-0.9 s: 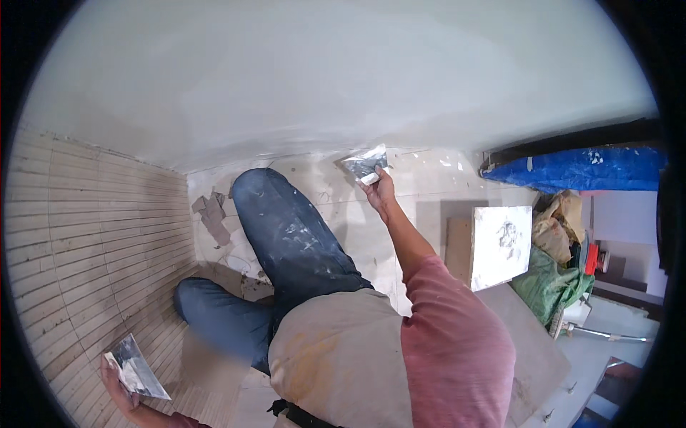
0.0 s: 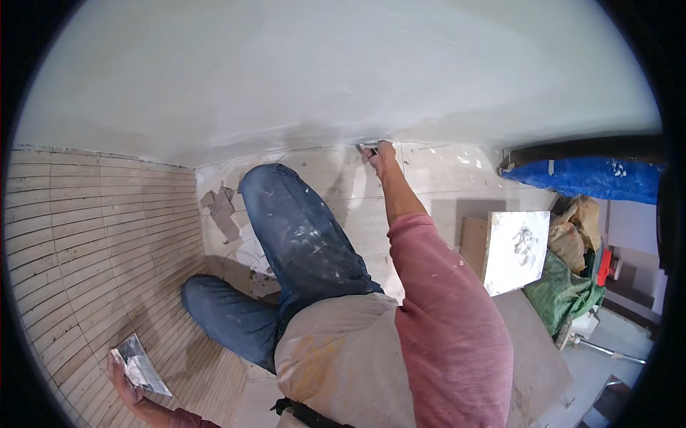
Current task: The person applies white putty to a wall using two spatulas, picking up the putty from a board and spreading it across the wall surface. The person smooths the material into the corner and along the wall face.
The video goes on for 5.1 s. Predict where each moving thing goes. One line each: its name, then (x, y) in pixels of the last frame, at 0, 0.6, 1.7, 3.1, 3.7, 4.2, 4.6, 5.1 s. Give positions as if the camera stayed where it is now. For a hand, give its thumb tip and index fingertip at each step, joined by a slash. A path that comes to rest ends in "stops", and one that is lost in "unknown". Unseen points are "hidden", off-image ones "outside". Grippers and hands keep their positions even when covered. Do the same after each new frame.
wide metal putty spatula: (371, 147) (375, 150) (414, 141) (412, 126) (393, 148) (403, 138) (461, 111) (261, 192)
wide metal putty spatula: (139, 367) (142, 371) (145, 368) (146, 369) (143, 371) (145, 369) (150, 361) (212, 265)
left hand: (113, 358)/(112, 343) (115, 363)/(114, 349) (118, 362)/(116, 346) (118, 362)/(116, 347) (117, 364)/(114, 349) (118, 363)/(116, 348) (123, 354)/(121, 337) (181, 274)/(186, 259)
right hand: (378, 135)/(373, 131) (379, 143)/(374, 139) (417, 137)/(413, 129) (426, 125)/(419, 118) (400, 134)/(396, 132) (413, 128)/(408, 123) (466, 106)/(457, 100) (283, 186)/(268, 178)

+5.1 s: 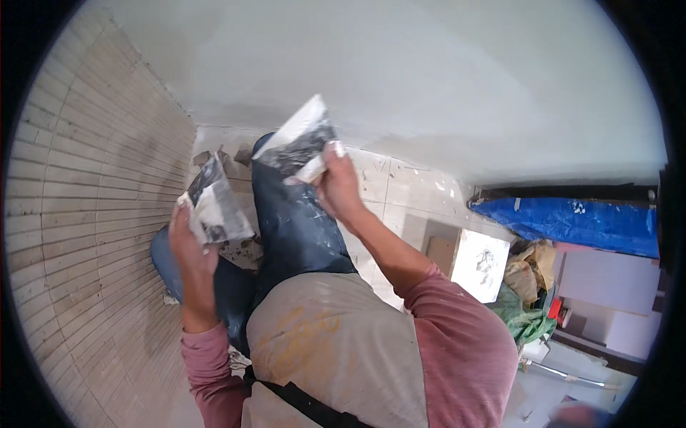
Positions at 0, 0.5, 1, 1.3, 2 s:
wide metal putty spatula: (300, 143) (237, 190) (233, 207) (216, 209) (355, 117)
wide metal putty spatula: (215, 204) (204, 199) (213, 209) (208, 216) (97, 250)
left hand: (181, 203)/(190, 191) (185, 215)/(187, 199) (178, 208)/(183, 195) (176, 208)/(183, 191) (71, 269)/(71, 246)
right hand: (325, 142)/(308, 135) (277, 194)/(235, 192) (273, 204)/(242, 227) (254, 211)/(222, 233) (382, 114)/(359, 105)

